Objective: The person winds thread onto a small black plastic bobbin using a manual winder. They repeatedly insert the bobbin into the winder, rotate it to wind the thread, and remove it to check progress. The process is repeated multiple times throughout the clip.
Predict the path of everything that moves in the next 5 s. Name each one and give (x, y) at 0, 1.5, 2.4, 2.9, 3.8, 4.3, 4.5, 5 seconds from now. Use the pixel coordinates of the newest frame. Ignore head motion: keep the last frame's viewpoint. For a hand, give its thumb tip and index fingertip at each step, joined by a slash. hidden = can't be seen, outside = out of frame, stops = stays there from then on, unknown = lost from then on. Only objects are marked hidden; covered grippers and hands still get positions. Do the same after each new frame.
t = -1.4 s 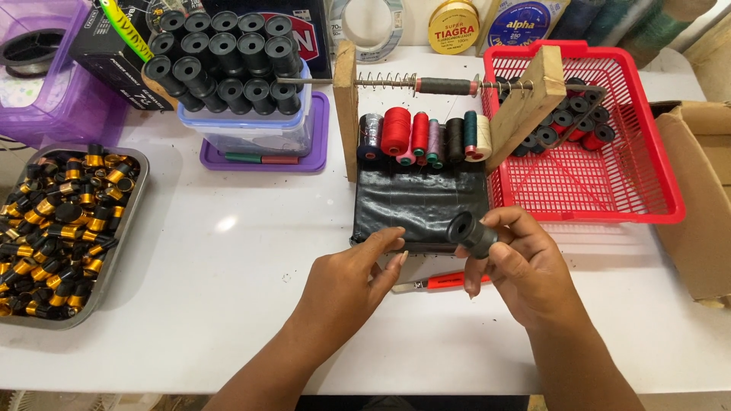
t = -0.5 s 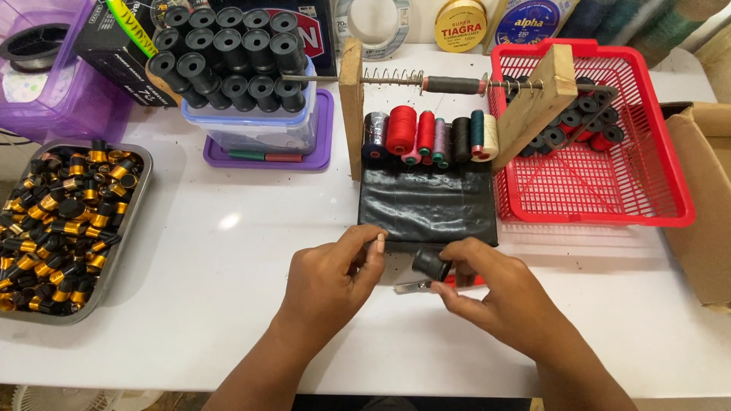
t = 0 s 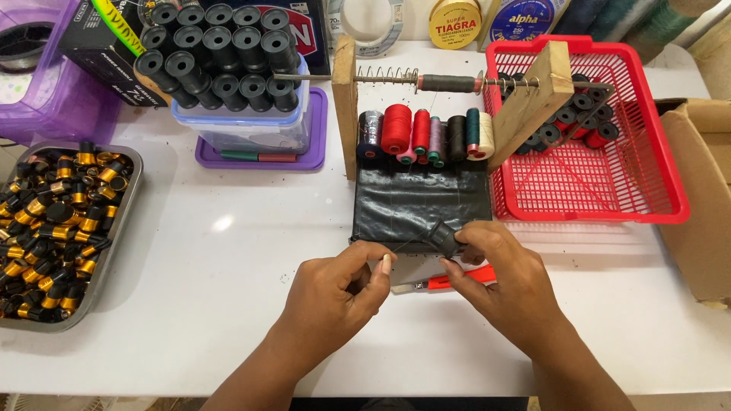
small black plastic bobbin: (447, 240) (475, 228) (452, 323) (436, 251) (480, 225) (480, 233) (470, 269) (420, 271)
left hand: (385, 267)/(388, 265) (400, 264)/(404, 262) (387, 255)/(399, 232) (380, 258)/(381, 256) (394, 257)/(396, 254) (396, 264)/(406, 242) (390, 259)/(403, 238) (372, 241)/(376, 234)
right hand: (446, 266)/(459, 239) (477, 254)/(493, 227) (478, 329)/(457, 309) (438, 278)/(449, 254) (475, 248)/(502, 223) (490, 259)/(501, 234) (491, 288)/(483, 258) (425, 296)/(430, 270)

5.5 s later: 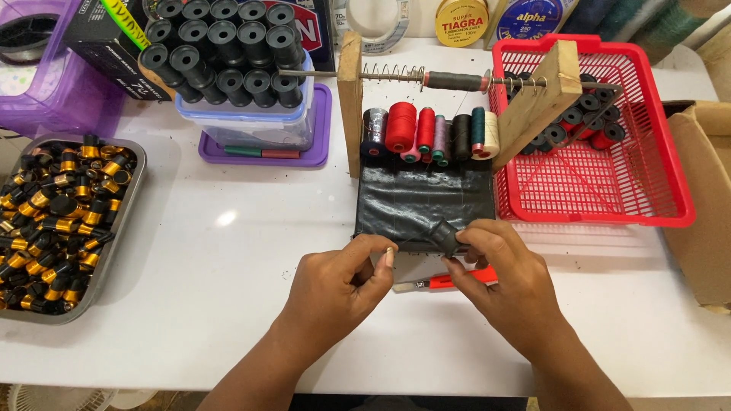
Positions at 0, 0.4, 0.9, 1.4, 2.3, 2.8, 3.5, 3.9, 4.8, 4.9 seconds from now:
small black plastic bobbin: (447, 237) (452, 234) (469, 228) (501, 206) (493, 200) (493, 201) (491, 200) (479, 212) (462, 251) (455, 266)
left hand: (387, 259)/(390, 255) (392, 262)/(394, 256) (396, 254)/(395, 251) (374, 239)/(375, 233) (394, 263)/(394, 263) (394, 265)/(395, 268) (400, 267)/(399, 268) (400, 267)/(401, 267) (400, 262)/(401, 261) (399, 262)/(399, 261)
right hand: (450, 261)/(461, 241) (453, 255)/(468, 233) (467, 254)/(490, 229) (496, 231)/(525, 208) (496, 222)/(509, 197) (493, 222)/(503, 193) (489, 223)/(506, 191) (490, 226)/(492, 204) (489, 251)/(464, 247) (484, 268)/(454, 259)

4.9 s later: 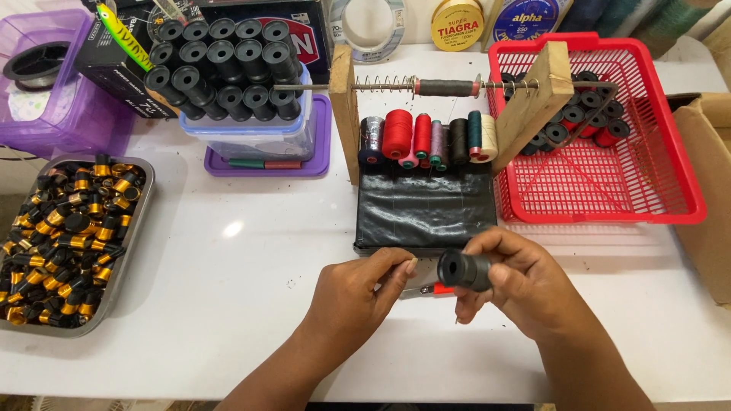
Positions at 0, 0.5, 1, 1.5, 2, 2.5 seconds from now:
small black plastic bobbin: (465, 271) (421, 298) (444, 247) (455, 243) (464, 240) (470, 234)
left hand: (409, 268)/(409, 266) (372, 249)/(375, 228) (392, 277)/(395, 275) (397, 271)/(402, 269) (403, 267)/(407, 262) (404, 267)/(408, 261)
right hand: (494, 272)/(464, 264) (429, 320)/(429, 299) (446, 273)/(458, 248) (455, 264)/(473, 242) (458, 262)/(481, 237) (470, 262)/(490, 231)

